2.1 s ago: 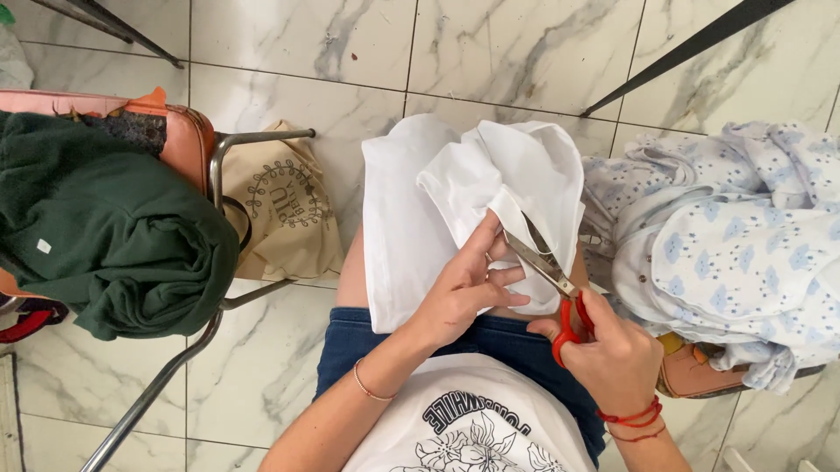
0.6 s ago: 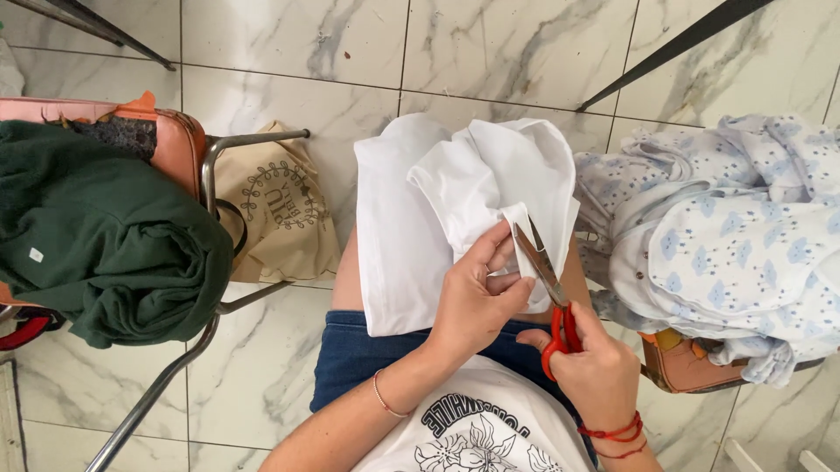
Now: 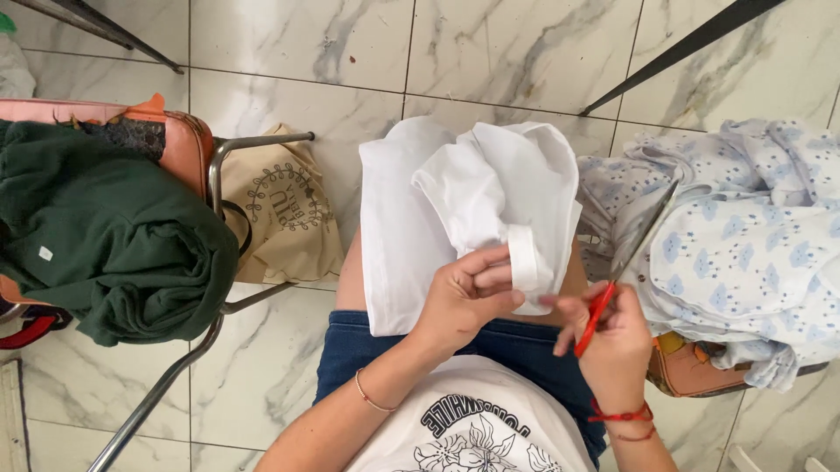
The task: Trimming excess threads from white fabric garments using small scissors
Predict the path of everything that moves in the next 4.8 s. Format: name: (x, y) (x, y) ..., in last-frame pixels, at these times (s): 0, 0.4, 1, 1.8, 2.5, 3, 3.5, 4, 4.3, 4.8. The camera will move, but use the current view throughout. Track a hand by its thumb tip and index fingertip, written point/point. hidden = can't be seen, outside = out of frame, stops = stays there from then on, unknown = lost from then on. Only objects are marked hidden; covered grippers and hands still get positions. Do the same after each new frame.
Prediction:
red-handled scissors: (612, 282) (634, 247) (608, 226) (585, 334) (580, 314) (607, 232) (563, 337) (560, 335) (561, 331) (575, 329)
left hand: (521, 300)/(523, 252) (496, 311)/(514, 290) (526, 339)/(545, 301) (508, 320)/(505, 223) (514, 315)/(513, 221) (502, 290)/(510, 267) (517, 292)/(529, 265) (527, 298)/(538, 264) (526, 298)/(538, 264) (522, 301)/(529, 263)
right hand: (561, 299)/(581, 301) (543, 263)/(580, 265) (548, 236)/(581, 243) (560, 374)/(603, 345) (560, 337)/(594, 329) (544, 262)/(577, 254) (523, 375)/(564, 361) (522, 376)/(561, 363) (524, 371)/(569, 363) (539, 359)/(565, 355)

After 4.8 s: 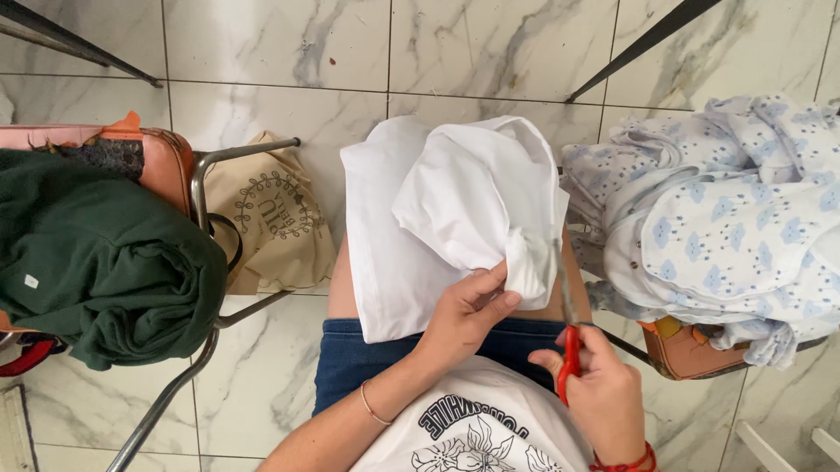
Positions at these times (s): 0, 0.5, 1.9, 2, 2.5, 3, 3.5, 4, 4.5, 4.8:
white fabric garment: (483, 197) (484, 199) (477, 202) (475, 200) (480, 204) (478, 201) (467, 207) (469, 195) stops
red-handled scissors: (570, 321) (568, 242) (576, 247) (577, 241) (557, 366) (494, 335) stops
small green thread snips: hidden hidden hidden hidden hidden outside outside (511, 288) stops
left hand: (514, 297)/(519, 258) (458, 286)/(483, 265) (475, 279)/(468, 284) (476, 284)/(471, 288) (462, 272)/(466, 274) (465, 263)/(464, 265) (455, 272)/(451, 274) (459, 275)/(457, 276) (467, 272)/(463, 276) (471, 272)/(467, 276)
right hand: (535, 354)/(561, 348) (519, 275)/(550, 272) (531, 262)/(546, 270) (527, 263)/(546, 267) (558, 414)/(560, 363) (535, 328)/(515, 310) outside (502, 299)/(519, 289) (503, 299)/(536, 304) (498, 303)/(533, 302)

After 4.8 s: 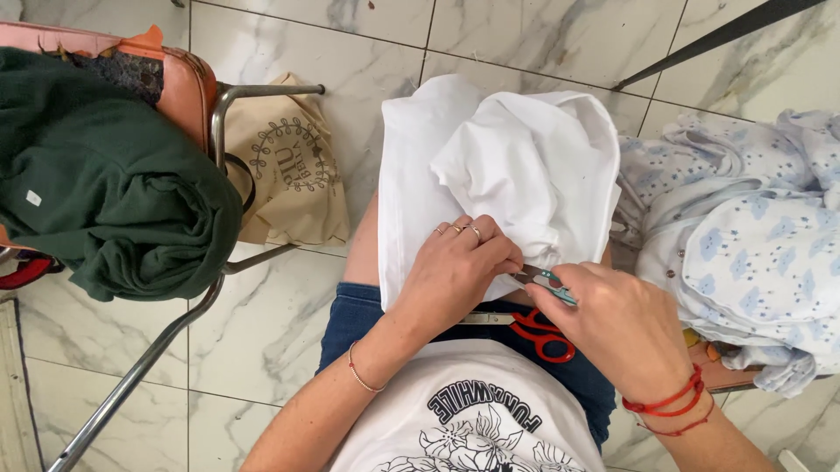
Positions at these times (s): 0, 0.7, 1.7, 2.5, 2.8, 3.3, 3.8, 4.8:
white fabric garment: (529, 173) (527, 173) (536, 176) (541, 176) (532, 171) (534, 172) (535, 171) (536, 191)
small green thread snips: (545, 281) (591, 249) (618, 264) (616, 256) (588, 254) (534, 262) (537, 264) (646, 249)
left hand: (516, 258)/(509, 262) (459, 241)/(439, 215) (478, 221)/(500, 220) (504, 251)/(499, 226) (502, 238)/(500, 239) (505, 235)/(501, 235) (508, 236)/(504, 236) (360, 76)/outside
right hand: (536, 295)/(574, 299) (542, 270)/(565, 247) (559, 246)/(604, 286) (543, 245)/(591, 284) (563, 253)/(576, 272) (525, 265)/(552, 280) (528, 266)/(554, 284) (629, 246)/(621, 272)

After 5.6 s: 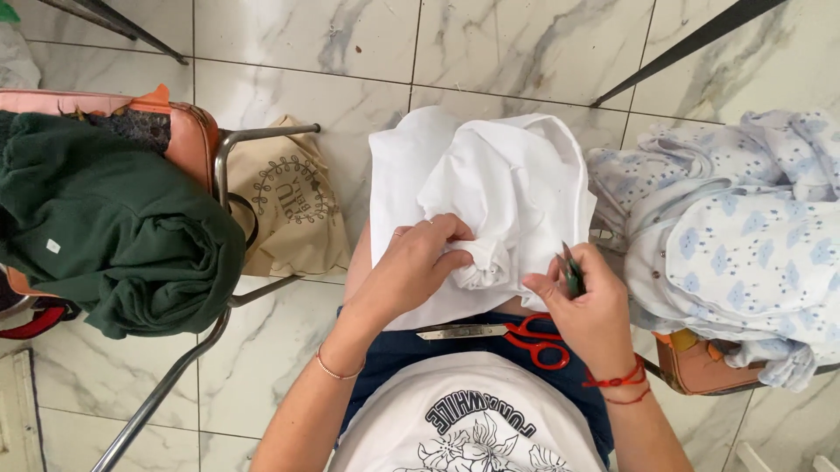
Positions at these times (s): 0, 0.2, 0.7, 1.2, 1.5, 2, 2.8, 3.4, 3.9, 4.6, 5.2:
white fabric garment: (507, 201) (509, 199) (508, 197) (522, 193) (503, 221) (495, 216) (511, 206) (514, 205) (507, 214) (499, 191) (504, 187)
small green thread snips: (571, 270) (563, 301) (655, 252) (782, 221) (514, 381) (639, 250) (627, 268) (634, 286) (635, 256) (621, 247) (589, 260)
left hand: (471, 260)/(468, 242) (471, 256)/(467, 242) (475, 279)/(468, 262) (334, 206)/(349, 217) (440, 187)/(453, 189) (507, 228)/(502, 213) (545, 285)/(532, 276) (501, 251)/(496, 261) (485, 255)/(475, 273) (539, 258)/(531, 200) (558, 251)/(548, 194)
right hand: (524, 271)/(561, 281) (504, 274)/(553, 311) (605, 227)/(631, 225) (678, 196)/(730, 239) (479, 376)/(474, 369) (583, 245)/(624, 287) (550, 270)/(608, 294) (571, 270)/(615, 305) (586, 271)/(614, 288) (603, 250)/(582, 269) (587, 271)/(585, 278)

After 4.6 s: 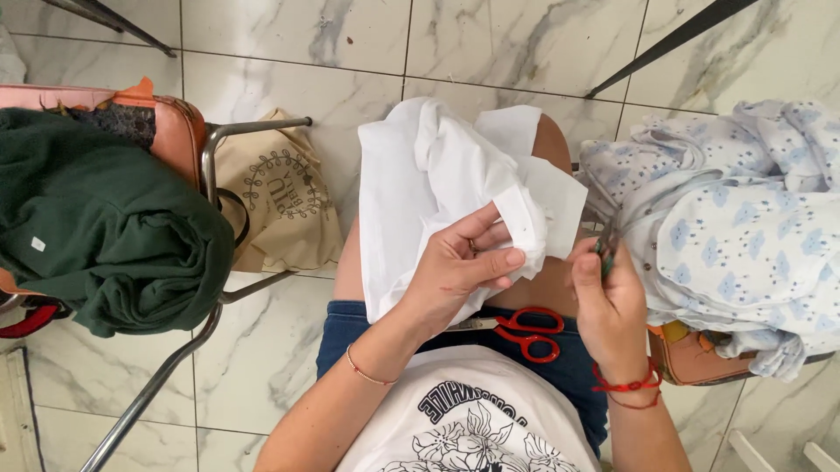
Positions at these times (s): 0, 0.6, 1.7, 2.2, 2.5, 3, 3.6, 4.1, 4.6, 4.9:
small green thread snips: (605, 246) (574, 259) (563, 247) (560, 245) (561, 245) (594, 249) (578, 248) (561, 241) (561, 236) (558, 235)
left hand: (523, 259)/(516, 200) (541, 252)/(532, 193) (541, 251)/(529, 193) (543, 254)/(528, 198) (546, 253)/(524, 199) (548, 258)/(528, 202) stops
right hand: (586, 250)/(567, 269) (571, 270)/(570, 277) (568, 262)/(565, 275) (565, 258)/(562, 272) (571, 254)/(559, 271) (553, 235)/(569, 221) (597, 259)/(580, 259) (567, 250)/(562, 257) (574, 243)/(562, 261) (571, 242)/(561, 259)

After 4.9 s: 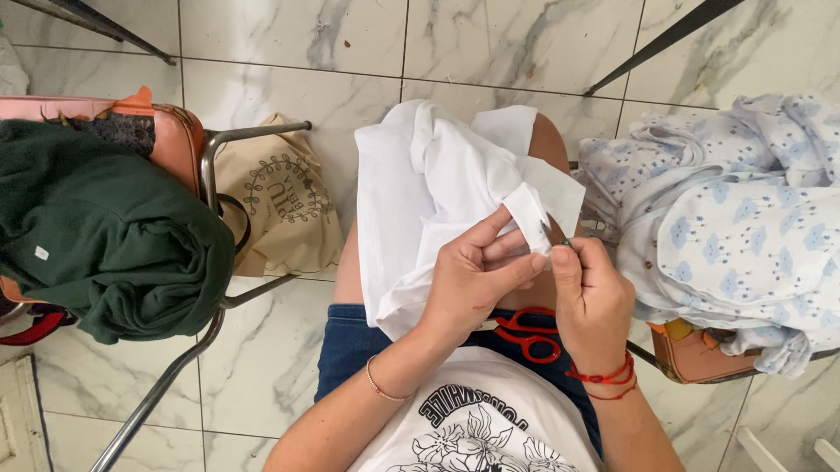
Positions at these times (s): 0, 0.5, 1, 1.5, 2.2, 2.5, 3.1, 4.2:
white fabric garment: (480, 186) (489, 188) (485, 191) (493, 196) (495, 197) (510, 199) (519, 200) (496, 191)
small green thread snips: (555, 235) (646, 222) (538, 251) (520, 255) (520, 264) (552, 263) (665, 211) (575, 266)
left hand: (545, 260)/(521, 198) (525, 258)/(506, 196) (478, 257)/(489, 201) (469, 247)/(507, 209) (483, 240)/(508, 214) (495, 248)/(514, 223) (498, 237)/(500, 233) (529, 253)/(510, 189)
right hand: (567, 242)/(558, 259) (591, 207)/(588, 215) (556, 270)/(545, 283) (527, 263)/(528, 271) (531, 267)/(530, 278) (516, 263)/(527, 232) (649, 188)/(627, 206) (564, 278)/(570, 267)

